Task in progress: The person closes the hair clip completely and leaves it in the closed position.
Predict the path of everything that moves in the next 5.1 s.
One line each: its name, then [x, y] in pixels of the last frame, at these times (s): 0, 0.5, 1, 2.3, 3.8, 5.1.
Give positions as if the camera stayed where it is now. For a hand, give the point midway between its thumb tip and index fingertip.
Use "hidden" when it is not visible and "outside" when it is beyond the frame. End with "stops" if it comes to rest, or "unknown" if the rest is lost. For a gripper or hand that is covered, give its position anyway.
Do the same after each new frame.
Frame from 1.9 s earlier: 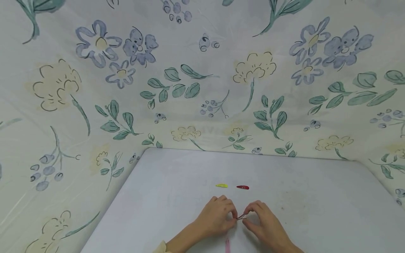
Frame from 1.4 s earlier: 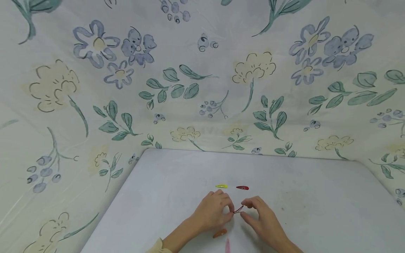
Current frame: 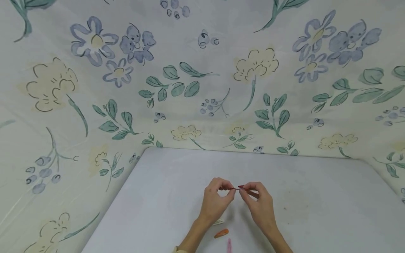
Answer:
dark red snap hair clip: [237, 188] [237, 185] [237, 187] [235, 189] [232, 177] [244, 193]
left hand: [223, 188] [223, 185] [224, 187] [223, 188] [218, 177] [224, 190]
right hand: [232, 187] [231, 185] [232, 187] [229, 187] [225, 179] [239, 197]

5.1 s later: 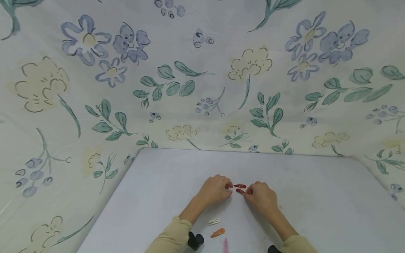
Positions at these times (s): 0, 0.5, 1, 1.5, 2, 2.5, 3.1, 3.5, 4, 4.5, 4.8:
left hand: [221, 189] [220, 192] [221, 191] [222, 194] [224, 192] [223, 189] [217, 187] [205, 189] [197, 201] [197, 214] [198, 220]
right hand: [236, 195] [229, 192] [230, 193] [230, 194] [233, 192] [233, 191] [230, 190] [223, 191] [215, 198] [208, 209] [207, 213]

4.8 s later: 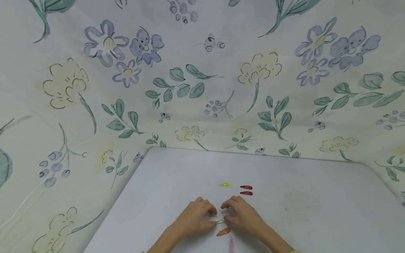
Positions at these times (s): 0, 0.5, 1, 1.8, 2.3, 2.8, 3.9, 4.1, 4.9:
white snap hair clip: [220, 221] [220, 221] [220, 221] [224, 211] [231, 203] [236, 190] [240, 182] stops
left hand: [205, 218] [208, 220] [207, 220] [211, 210] [217, 201] [222, 188] [227, 179] stops
right hand: [214, 212] [213, 218] [215, 219] [218, 214] [224, 202] [229, 189] [233, 179] stops

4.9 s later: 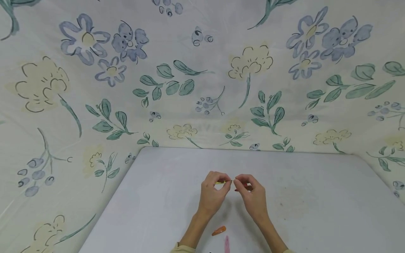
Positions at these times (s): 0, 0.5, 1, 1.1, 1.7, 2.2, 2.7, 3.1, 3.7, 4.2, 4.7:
white snap hair clip: [232, 181] [233, 180] [230, 182] [230, 183] [227, 181] [222, 181] [219, 185] stops
left hand: [219, 179] [220, 179] [218, 181] [217, 182] [214, 181] [209, 181] [206, 185] stops
right hand: [225, 179] [224, 179] [221, 181] [221, 181] [219, 181] [213, 181] [211, 185] [212, 186] [212, 187] [212, 186] [215, 184]

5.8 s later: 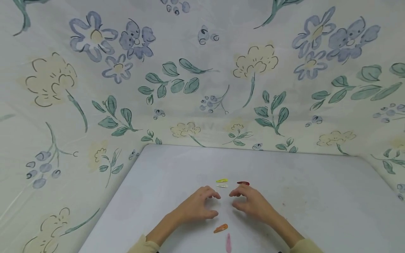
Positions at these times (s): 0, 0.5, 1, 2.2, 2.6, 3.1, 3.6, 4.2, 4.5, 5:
orange snap hair clip: [221, 228] [221, 228] [220, 229] [221, 228] [222, 224] [225, 213] [230, 201] [233, 192] [234, 187] [235, 182]
left hand: [208, 205] [209, 218] [208, 227] [208, 226] [208, 221] [211, 209] [217, 199] [219, 190] [221, 185] [222, 181]
right hand: [221, 199] [220, 214] [215, 221] [214, 226] [216, 223] [218, 213] [224, 201] [227, 191] [228, 186] [228, 180]

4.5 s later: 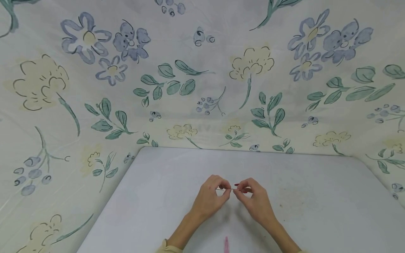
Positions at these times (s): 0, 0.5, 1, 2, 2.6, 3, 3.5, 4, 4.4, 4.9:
orange snap hair clip: [232, 189] [232, 184] [231, 180] [232, 180] [232, 180] [231, 180] [230, 181] [227, 181] [223, 182] [220, 186]
left hand: [218, 188] [219, 183] [219, 179] [219, 180] [218, 180] [219, 180] [217, 180] [216, 180] [211, 182] [206, 185]
right hand: [225, 188] [226, 183] [223, 179] [223, 178] [223, 178] [223, 179] [222, 181] [219, 181] [215, 181] [212, 185]

